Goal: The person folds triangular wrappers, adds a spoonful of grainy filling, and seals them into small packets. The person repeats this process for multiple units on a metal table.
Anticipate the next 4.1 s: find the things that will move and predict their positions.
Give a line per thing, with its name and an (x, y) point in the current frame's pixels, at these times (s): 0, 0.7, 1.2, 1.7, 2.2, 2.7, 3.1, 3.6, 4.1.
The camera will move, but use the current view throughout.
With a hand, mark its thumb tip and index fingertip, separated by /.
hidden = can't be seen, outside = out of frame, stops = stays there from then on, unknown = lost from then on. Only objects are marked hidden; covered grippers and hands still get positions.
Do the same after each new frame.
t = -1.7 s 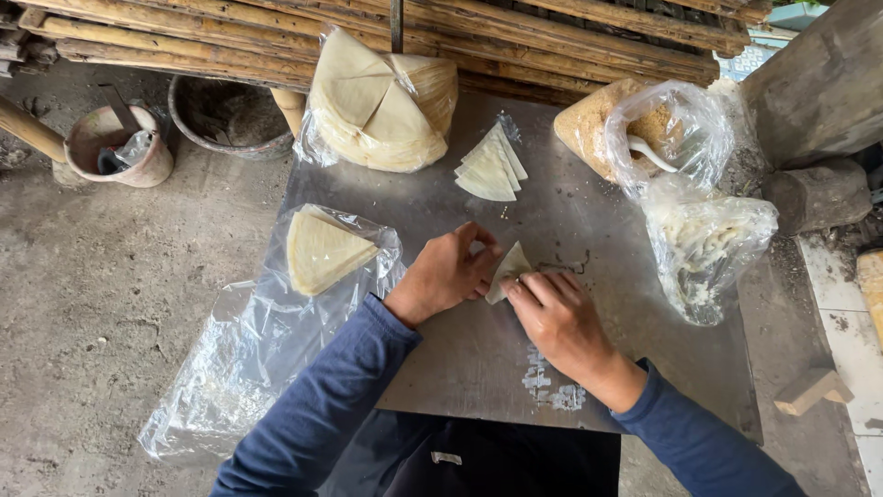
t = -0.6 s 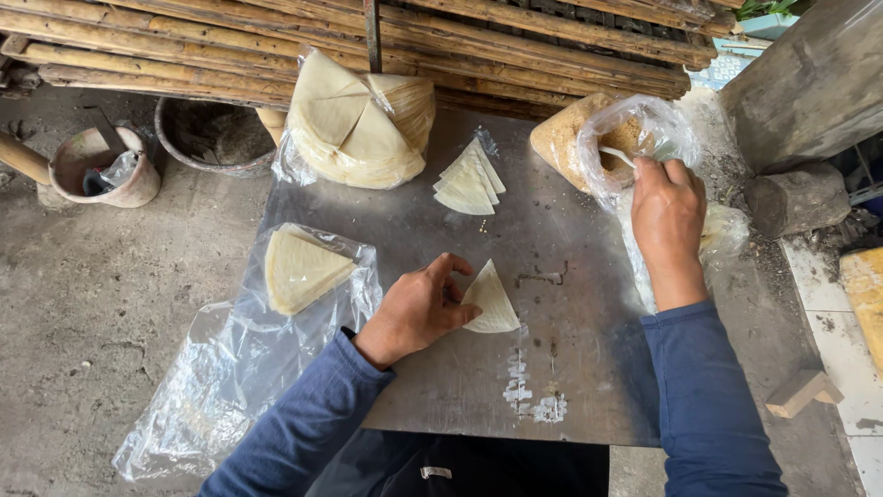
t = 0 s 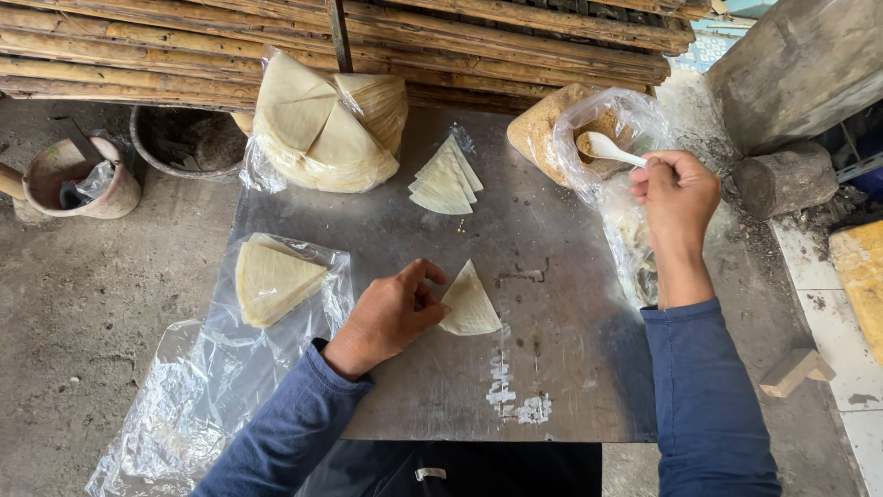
white plastic spoon: (617, 152) (519, 285) (525, 277) (490, 305) (474, 323) (472, 325) (518, 293) (585, 165) (585, 165)
triangular pastry wrapper: (468, 304) (462, 308) (456, 307) (452, 315) (452, 316) (449, 316) (449, 318) (454, 315) (456, 315)
left hand: (443, 311)/(439, 280) (433, 311)/(431, 285) (431, 302)/(429, 282) (418, 302)/(416, 286) (421, 300)/(418, 291) (419, 298)/(417, 291) (420, 297)/(419, 288) (424, 304)/(428, 294) (429, 330)/(432, 313)
right hand: (655, 162)/(643, 157) (570, 285)/(559, 280) (574, 282)/(562, 278) (537, 308)/(529, 300) (514, 342)/(505, 333) (506, 357)/(499, 345) (562, 324)/(567, 316) (628, 192)/(631, 155) (488, 343)/(480, 333)

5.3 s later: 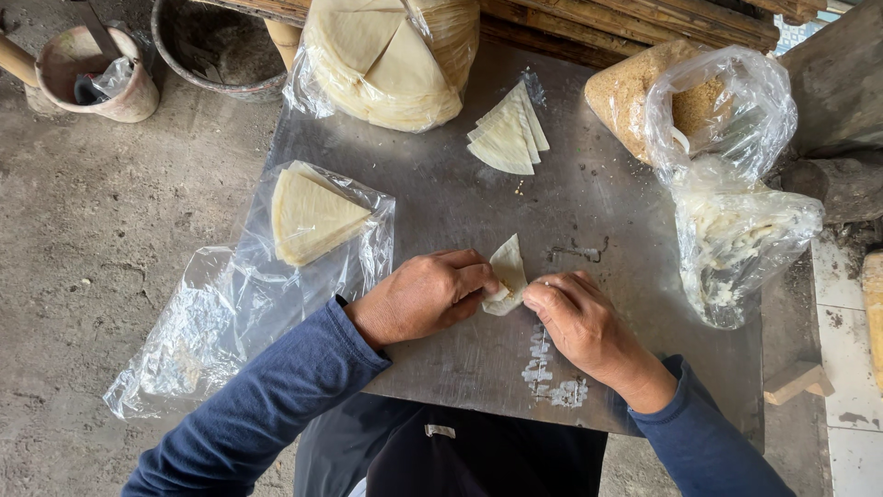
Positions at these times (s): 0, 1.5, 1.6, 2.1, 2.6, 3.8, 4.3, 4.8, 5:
triangular pastry wrapper: (505, 277) (507, 269) (506, 269) (508, 267) (511, 261) (508, 259) (509, 256) stops
left hand: (481, 304)/(493, 286) (490, 314)/(498, 290) (495, 306)/(498, 287) (495, 287)/(497, 275) (496, 274)/(494, 260) (495, 268)/(493, 259) (494, 259)/(490, 249) (497, 256)/(491, 245) (505, 255)/(499, 239)
right hand: (527, 303)/(529, 295) (506, 308)/(508, 294) (502, 323)/(510, 296) (514, 290)/(515, 281) (504, 299)/(509, 282) (506, 288)/(508, 274) (508, 283)/(509, 272) (512, 273)/(516, 259) (516, 261)/(518, 248)

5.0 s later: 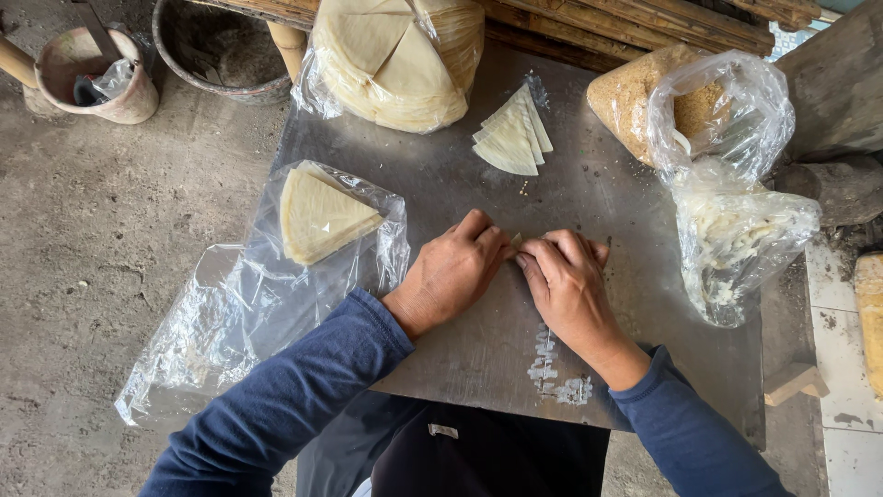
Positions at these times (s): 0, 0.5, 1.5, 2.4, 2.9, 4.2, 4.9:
white plastic spoon: (683, 142) (683, 142) (683, 142) (683, 142) (683, 142) (683, 142) (706, 123)
triangular pastry wrapper: (513, 248) (511, 233) (482, 473) hidden hidden hidden hidden
triangular pastry wrapper: (506, 146) (506, 146) (506, 146) (506, 146) (509, 130) (529, 247) (526, 255)
left hand: (508, 254)/(503, 239) (488, 255)/(510, 230) (505, 231)/(505, 223) (476, 155)/(472, 143) (492, 157)/(485, 151) (508, 264)/(492, 246) (507, 254)/(499, 234)
right hand: (519, 260)/(521, 247) (510, 261)/(524, 215) (491, 486)/(487, 469) (510, 380)/(492, 345) (521, 145)/(520, 132) (693, 162)/(713, 127) (715, 139)/(723, 124)

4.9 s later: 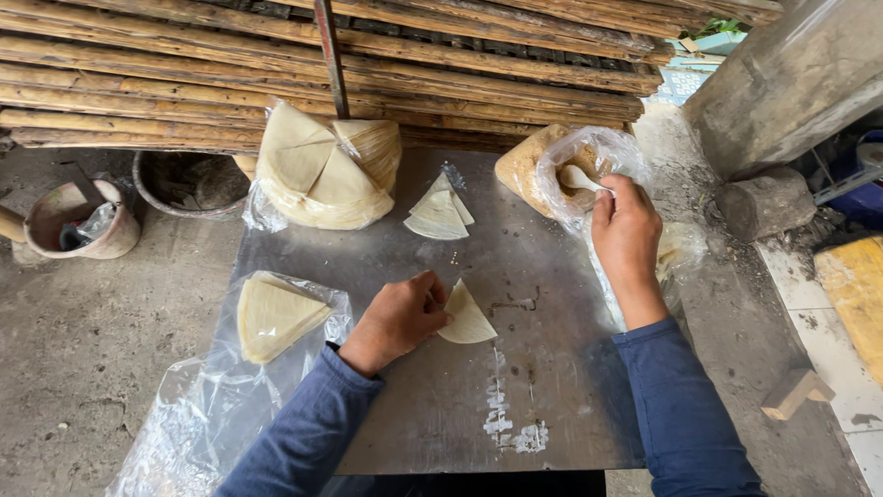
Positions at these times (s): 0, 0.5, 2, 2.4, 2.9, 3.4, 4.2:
white plastic spoon: (588, 182) (587, 191) (475, 319) (478, 314) (593, 193) (568, 199) (568, 199)
right hand: (604, 192)/(605, 180) (609, 198)/(603, 194) (514, 339)/(506, 332) (520, 337)/(516, 333) (624, 226)/(612, 205) (496, 348)/(491, 331) (480, 337)/(474, 318)

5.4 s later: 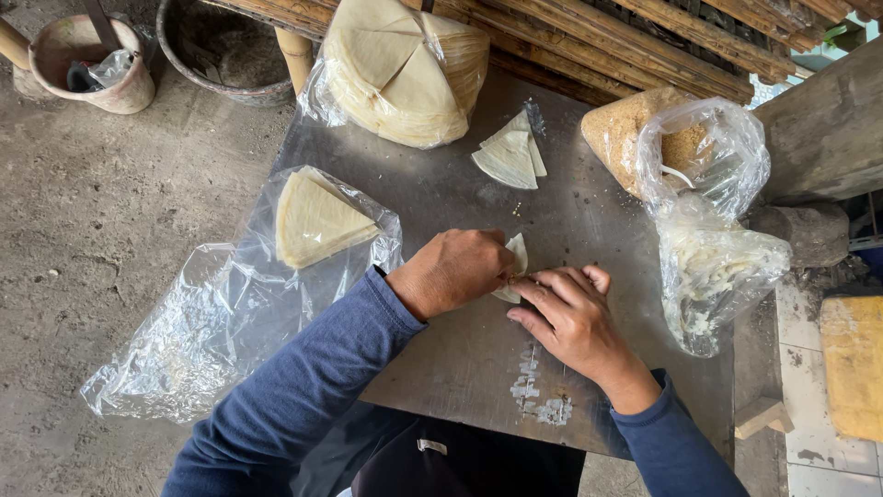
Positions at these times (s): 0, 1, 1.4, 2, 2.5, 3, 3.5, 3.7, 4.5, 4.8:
triangular pastry wrapper: (512, 271) (517, 261) (515, 258) (514, 253) (515, 252) (515, 246) (517, 243) (517, 238) (519, 228) (527, 232)
left hand: (503, 281)/(501, 270) (505, 266)/(509, 258) (504, 256)/(502, 250) (503, 263)/(503, 255) (505, 257)/(502, 250) (507, 250)/(505, 241) (505, 241)/(505, 228) (508, 240)/(503, 229) (502, 230)/(508, 212) (515, 231)/(510, 219)
right hand: (513, 313)/(516, 288) (528, 273)/(522, 266) (528, 264)/(529, 261) (514, 270)/(516, 264) (513, 270)/(518, 259) (515, 259)/(519, 251) (518, 250)/(520, 244) (520, 248)/(522, 238) (513, 252)/(523, 206) (525, 242)/(531, 220)

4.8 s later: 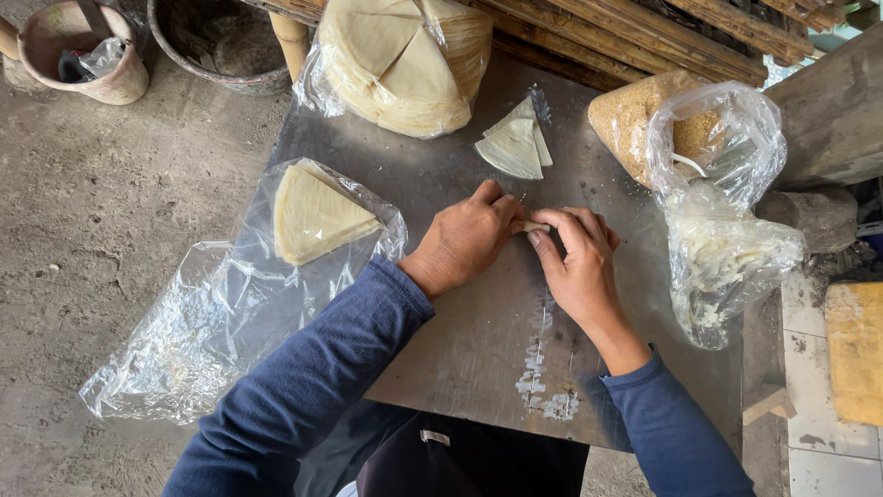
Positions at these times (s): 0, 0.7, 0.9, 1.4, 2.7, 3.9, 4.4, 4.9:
triangular pastry wrapper: (533, 226) outside (467, 455) hidden hidden hidden hidden hidden
triangular pastry wrapper: (512, 146) (512, 146) (512, 146) (512, 146) (553, 121) (529, 250) stops
left hand: (521, 226)/(515, 213) (529, 216)/(519, 204) (527, 215)/(517, 205) (490, 187)/(482, 172) (482, 188)/(479, 166) (499, 258)/(481, 231) (498, 251)/(488, 236) (498, 253)/(489, 234)
right hand: (531, 237)/(536, 214) outside (481, 461)/(474, 453) (472, 444)/(463, 437) (576, 108)/(574, 108) (713, 184)/(734, 163) (702, 168)/(707, 161) (692, 177)/(694, 162)

